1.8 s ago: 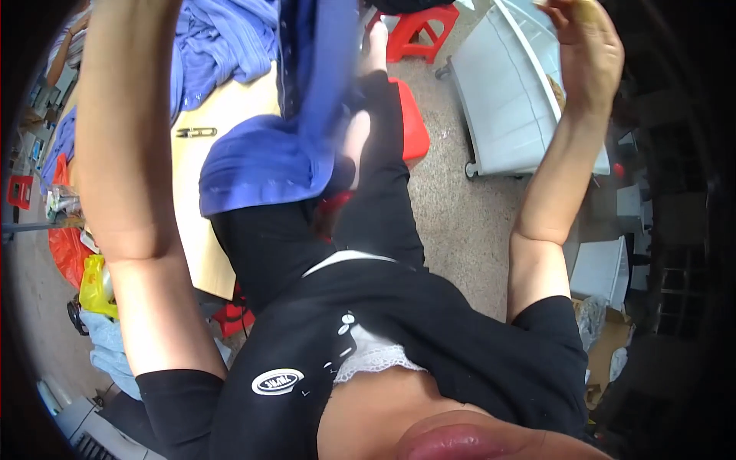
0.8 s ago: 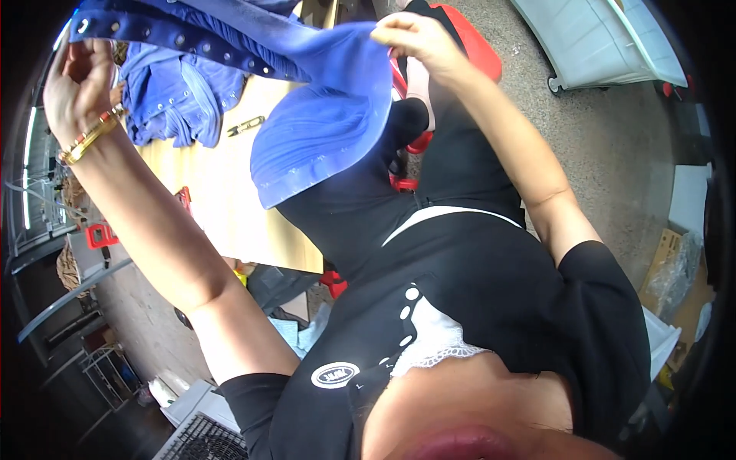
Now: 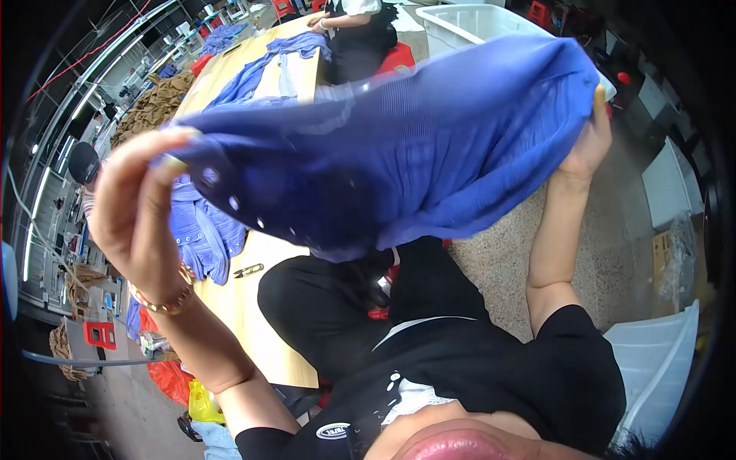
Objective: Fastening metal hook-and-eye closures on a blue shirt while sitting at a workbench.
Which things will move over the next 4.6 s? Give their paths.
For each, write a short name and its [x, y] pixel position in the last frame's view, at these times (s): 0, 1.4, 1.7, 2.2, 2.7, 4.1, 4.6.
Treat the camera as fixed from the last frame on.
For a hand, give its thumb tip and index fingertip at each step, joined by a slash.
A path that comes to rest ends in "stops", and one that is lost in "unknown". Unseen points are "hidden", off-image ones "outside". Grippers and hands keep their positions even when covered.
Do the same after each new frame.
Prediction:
blue ribbed shirt with hook-and-eye closures: [397, 149] [391, 247] [385, 246] [392, 238] [389, 235] [386, 236] [383, 234]
left hand: [167, 161]/[174, 133] [349, 237]/[357, 224] [343, 235]/[355, 219] [347, 230]/[354, 220] [362, 222]/[362, 220] [361, 210]/[356, 209] [362, 212]/[356, 211]
right hand: [595, 87]/[574, 65] [393, 239]/[386, 231] [397, 245]/[387, 237] [398, 223]/[402, 225] [396, 215]/[402, 219] [377, 206]/[378, 215] [375, 204]/[377, 214]

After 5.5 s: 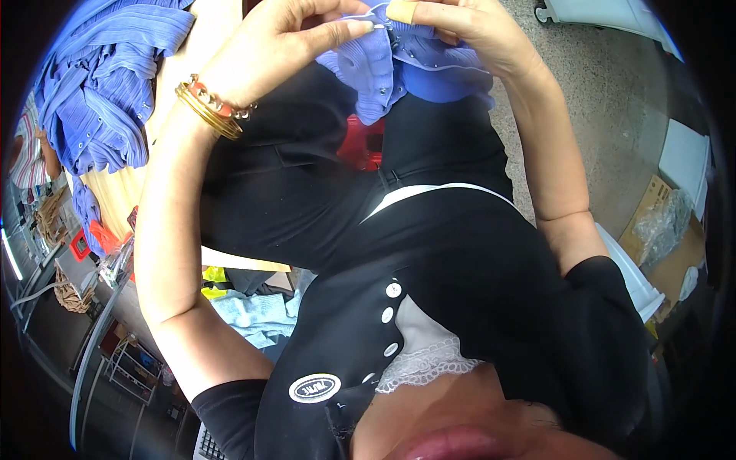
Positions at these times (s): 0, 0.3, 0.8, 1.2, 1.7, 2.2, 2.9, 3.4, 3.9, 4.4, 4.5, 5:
blue ribbed shirt with hook-and-eye closures: [400, 63] [404, 60] [414, 27] [392, 23] [383, 35] [380, 42] [381, 50] [382, 49] [388, 38] stops
left hand: [354, 32]/[359, 17] [364, 29]/[371, 17] outside [307, 7]/outside [309, 8]/outside [314, 6]/outside [308, 10]/outside [311, 3]/outside outside outside outside [312, 5]/[321, 3]
right hand: [394, 9]/[393, 20] outside/[384, 1] outside outside outside outside outside outside outside outside outside outside

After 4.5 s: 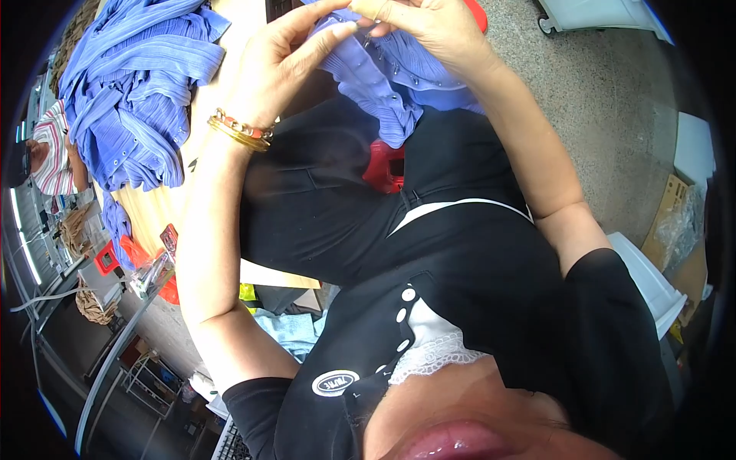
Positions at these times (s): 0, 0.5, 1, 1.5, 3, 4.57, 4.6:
black thread snips: hidden hidden hidden hidden [210, 146] [361, 19] [361, 20]
left hand: [337, 35]/[346, 6] [331, 43]/[339, 39] [317, 38]/[328, 36] [322, 39]/[336, 41] unknown
right hand: [360, 3]/[352, 6] [349, 7]/[345, 6] [354, 18]/[345, 20] [352, 20]/[345, 22] [225, 147]/[215, 134] [378, 32]/[363, 15] [380, 38]/[364, 17]

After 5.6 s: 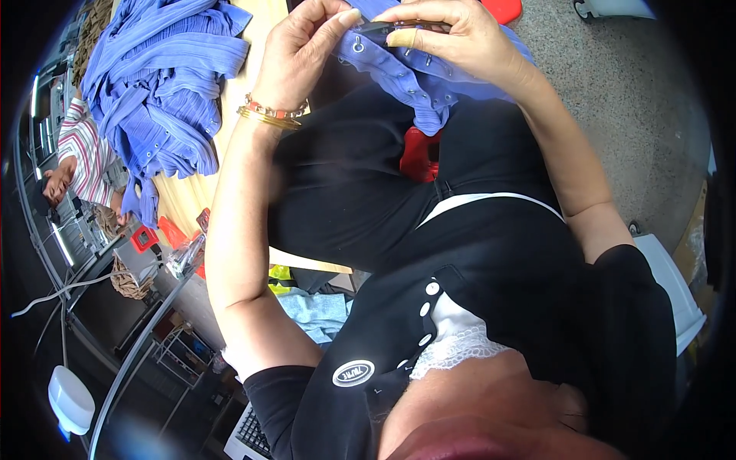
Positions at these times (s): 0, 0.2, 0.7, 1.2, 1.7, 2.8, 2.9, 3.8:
blue ribbed shirt with hook-and-eye closures: [425, 78] [424, 79] [422, 78] [422, 76] [418, 72] [445, 66] [451, 60] [449, 68]
black thread snips: [397, 29] [394, 30] [398, 29] [398, 27] [402, 25] [269, 70] [264, 75] [257, 97]
left hand: [338, 21]/[347, 15] [338, 22]/[347, 16] [343, 21]/[352, 17] [340, 18]/[350, 13] [338, 15]/[350, 15] [413, 42]/[414, 35] [418, 37]/[424, 31] [409, 57]/[419, 55]
right hand: [396, 41]/[381, 20] [395, 41]/[379, 21] [395, 42]/[379, 24] [396, 40]/[381, 18] [406, 41]/[390, 23] [277, 73]/[261, 72] [272, 78]/[252, 79] [299, 51]/[268, 58]

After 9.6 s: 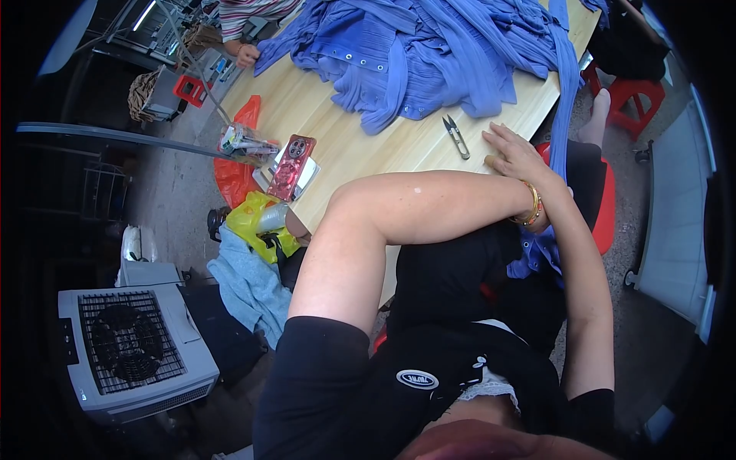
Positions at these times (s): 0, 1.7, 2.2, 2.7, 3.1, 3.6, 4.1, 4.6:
left hand: [531, 216]/[539, 216] [544, 221]/[548, 215] [526, 225]/[527, 232] [528, 224]/[534, 230] [527, 224]/[527, 232] [525, 230]/[522, 238] [524, 231]/[523, 238] [525, 227]/[527, 233]

